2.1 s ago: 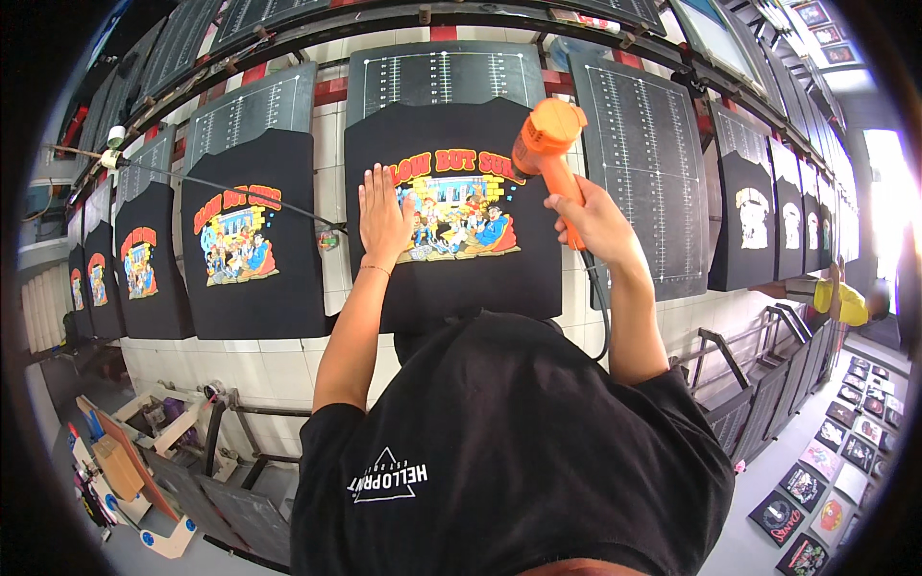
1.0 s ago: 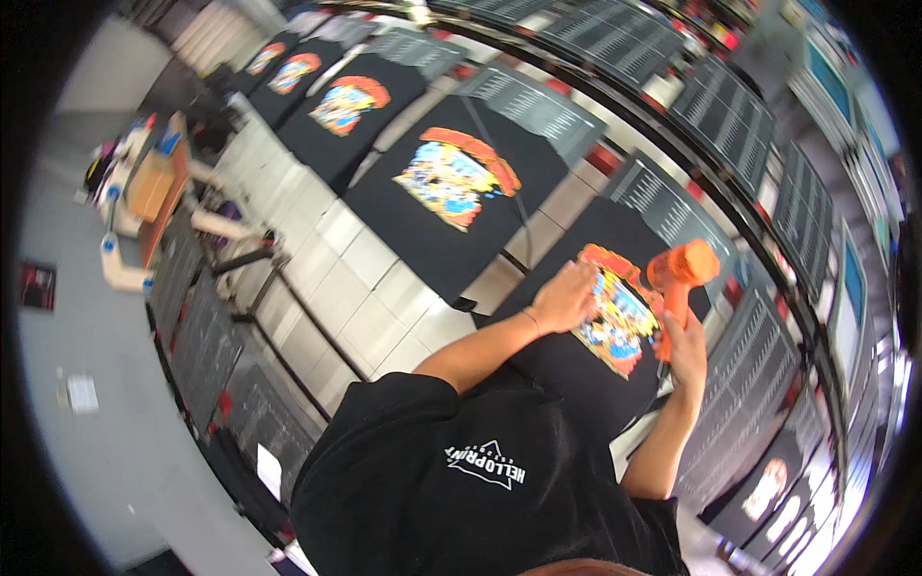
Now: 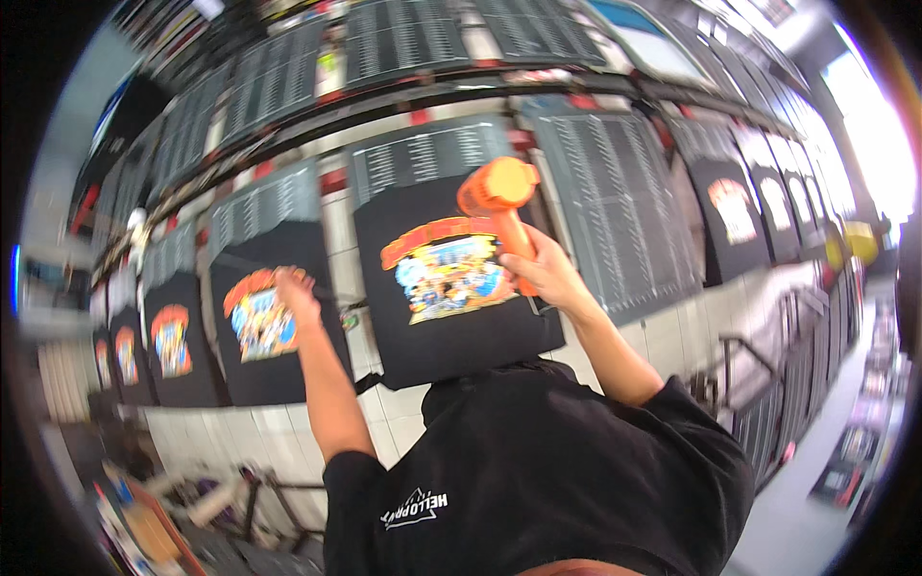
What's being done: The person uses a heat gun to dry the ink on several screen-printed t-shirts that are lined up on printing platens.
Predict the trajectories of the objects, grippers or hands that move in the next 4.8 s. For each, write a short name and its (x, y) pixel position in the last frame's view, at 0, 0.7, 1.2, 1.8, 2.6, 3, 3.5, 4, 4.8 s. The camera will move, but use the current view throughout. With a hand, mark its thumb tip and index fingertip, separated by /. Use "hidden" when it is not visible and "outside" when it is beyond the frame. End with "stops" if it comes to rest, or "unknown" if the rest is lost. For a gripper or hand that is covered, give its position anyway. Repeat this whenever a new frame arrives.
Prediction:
orange heat gun with black cord: (500, 199) (749, 267) (794, 254) (769, 188) (746, 178) stops
white power socket on beige cable: (140, 238) (387, 238) (733, 190) (656, 166) (558, 144) (562, 159) (563, 152) (561, 142) (561, 152)
left hand: (282, 270)/(293, 269) (691, 371)/(671, 366) (737, 318)/(729, 320) (704, 287)/(699, 296) (660, 284)/(657, 297) stops
right hand: (507, 257)/(505, 234) (740, 310)/(732, 291) (786, 287)/(780, 277) (781, 208)/(776, 212) (756, 197)/(753, 202) (757, 202)/(755, 205) stops

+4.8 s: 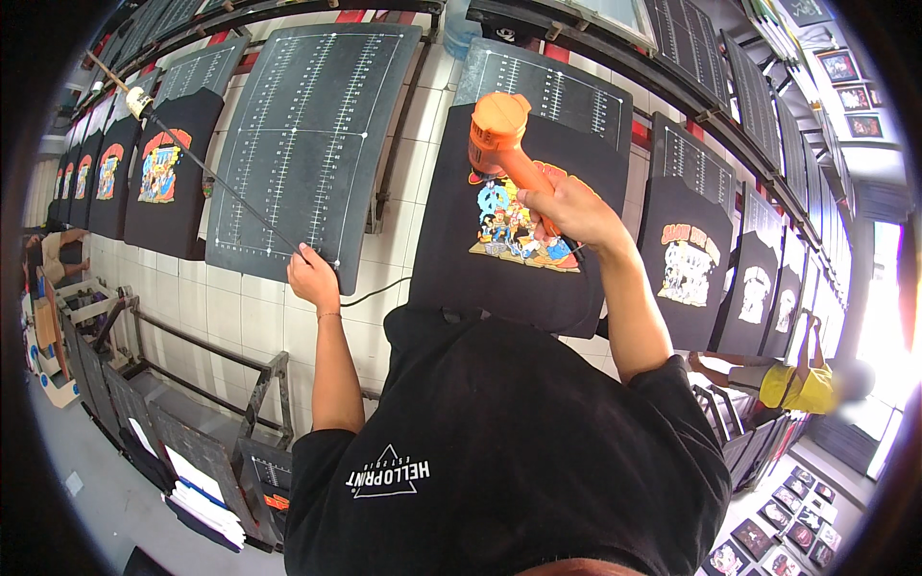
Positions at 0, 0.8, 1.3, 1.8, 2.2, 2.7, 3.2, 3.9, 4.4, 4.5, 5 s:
orange heat gun with black cord: (503, 141) (522, 140) (526, 139) (538, 142) (551, 136) (567, 136) (557, 144) (581, 145) (580, 145) (578, 151) (586, 152)
white power socket on beige cable: (138, 101) (133, 108) (137, 101) (140, 97) (138, 98) (112, 101) (95, 137) (140, 82) (192, 35) (189, 38) (171, 63)
left hand: (303, 245)/(310, 258) (303, 245)/(310, 260) (303, 245)/(310, 261) (303, 245)/(309, 262) (303, 245)/(309, 261) (306, 243)/(312, 258) (312, 245)/(318, 258) (347, 254)/(356, 271) (346, 197)/(339, 215) (346, 192)/(338, 211) (338, 193)/(328, 209)
right hand: (518, 195)/(532, 212) (535, 188)/(540, 196) (539, 184)/(543, 196) (551, 188)/(551, 197) (557, 185)/(558, 201) (572, 186)/(574, 203) (571, 196)/(574, 202) (579, 198)/(580, 208) (576, 199)/(580, 211) (582, 201)/(585, 214) (594, 199)/(594, 211)

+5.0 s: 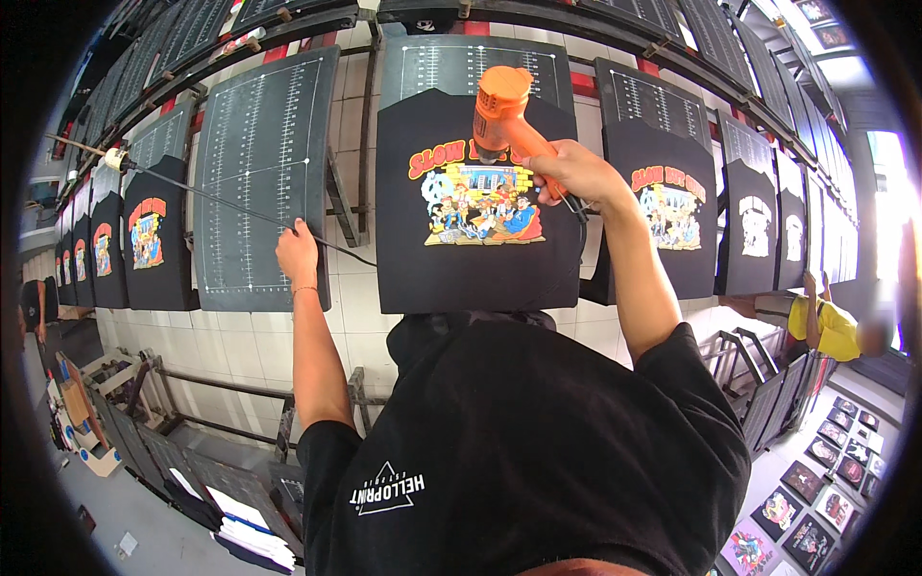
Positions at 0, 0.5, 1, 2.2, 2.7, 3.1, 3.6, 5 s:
orange heat gun with black cord: (506, 118) (528, 119) (533, 111) (561, 126) (573, 135) (580, 140) (590, 149) (583, 142)
left hand: (299, 219)/(296, 236) (404, 199)/(377, 178) (434, 186)/(409, 159) (447, 190)/(421, 158) (450, 213)/(425, 181) (447, 185)/(422, 155) (452, 206)/(424, 176) (421, 223)/(394, 193)
right hand: (525, 163)/(532, 175) (541, 170)/(547, 178) (543, 166)/(547, 174) (569, 182)/(572, 189) (580, 187)/(584, 197) (589, 194)/(590, 202) (599, 203)/(600, 209) (583, 197)/(571, 174)

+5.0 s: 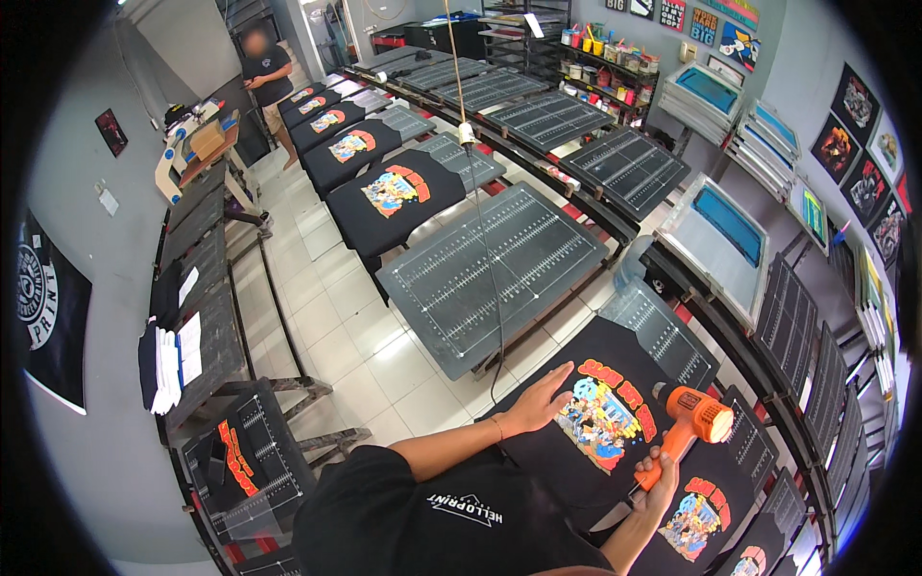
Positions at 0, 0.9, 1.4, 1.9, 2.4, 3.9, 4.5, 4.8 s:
orange heat gun with black cord: (690, 422) (710, 420) (709, 418) (703, 399) (713, 410) (665, 388) (674, 397) (677, 402)
left hand: (571, 395)/(570, 366) (684, 89)/(781, 141) (762, 69)/(841, 118) (562, 419)/(597, 439) (564, 316)/(647, 321) (541, 327)/(568, 331) (593, 416)/(625, 429) (595, 418)/(624, 430)
right hand: (665, 453)/(668, 438) (671, 453)/(682, 429) (669, 452)/(680, 427) (663, 432)/(677, 405) (669, 441)/(676, 421) (620, 425)/(630, 399) (628, 427)/(628, 420) (629, 434)/(636, 414)

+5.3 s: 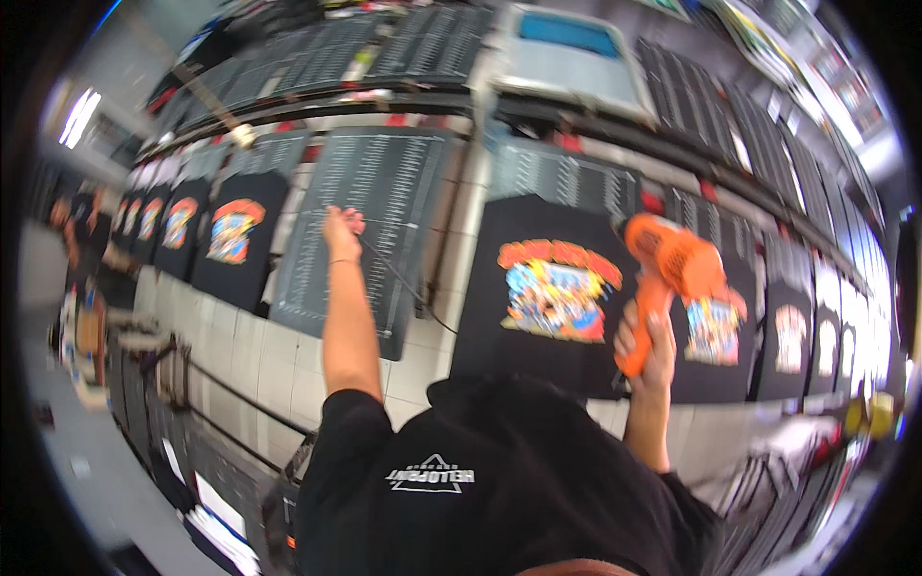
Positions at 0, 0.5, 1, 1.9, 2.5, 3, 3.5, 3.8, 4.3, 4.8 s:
orange heat gun with black cord: (667, 268) (668, 279) (600, 282) (604, 274) (599, 270) (592, 262) (600, 284) (625, 284) (600, 279) (595, 280)
white power socket on beige cable: (244, 135) (104, 210) (140, 175) (228, 138) (228, 138) (228, 138) (269, 114) (222, 160) (239, 167) (239, 167)
left hand: (335, 205)/(342, 208) (471, 386)/(484, 394) (571, 361)/(547, 363) (374, 295)/(363, 305) (384, 297)/(377, 306) (320, 238)/(334, 230) (250, 83)/(287, 69) (200, 117)/(229, 113) (257, 164)/(289, 145) (400, 260)/(435, 268)
right hand: (656, 314)/(644, 285) (646, 330)/(640, 295) (590, 335)/(573, 327) (588, 332)/(581, 314) (580, 328)/(576, 309) (573, 319)/(571, 295) (579, 342)/(579, 309) (601, 334)/(603, 309) (578, 345)/(579, 308) (570, 346)/(573, 311)

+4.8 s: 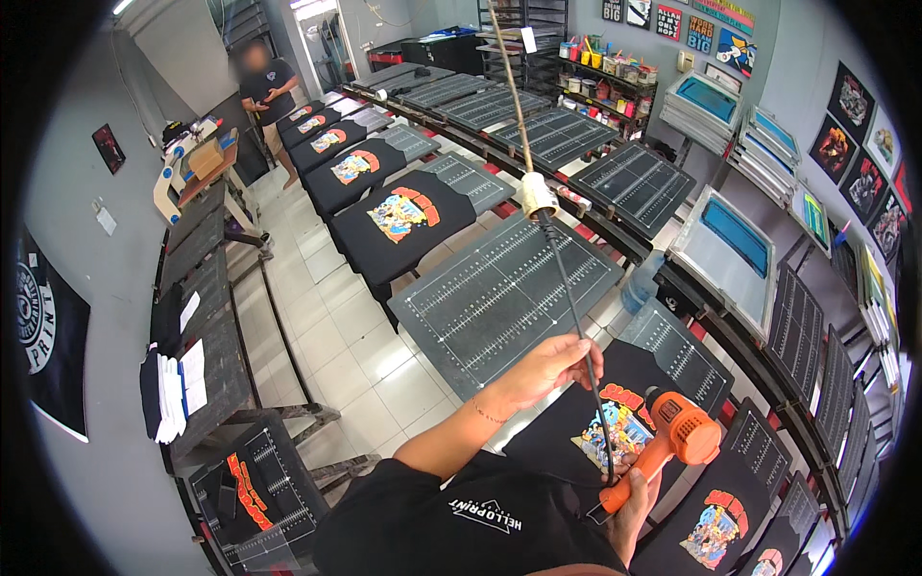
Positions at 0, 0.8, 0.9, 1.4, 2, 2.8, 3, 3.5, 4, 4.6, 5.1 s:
orange heat gun with black cord: (677, 432) (661, 420) (663, 416) (664, 421) (661, 429) (676, 438) stops
white power socket on beige cable: (537, 194) (558, 196) (558, 188) (556, 187) (535, 186) (557, 345) (549, 333) (553, 312) (553, 309) (548, 309) (547, 305)
left hand: (583, 339)/(597, 359) (512, 183)/(551, 191) (525, 171)/(552, 177) (529, 170)/(547, 173) (497, 57)/(514, 70) (596, 193)/(602, 221) (566, 183)/(574, 209) (546, 172)/(559, 195) stops
right hand: (634, 469)/(647, 448) (616, 462)/(630, 432) (617, 457)/(632, 428) (617, 462)/(633, 433) (610, 471)/(623, 445) (636, 474)/(647, 450) (642, 472)/(651, 449) stops

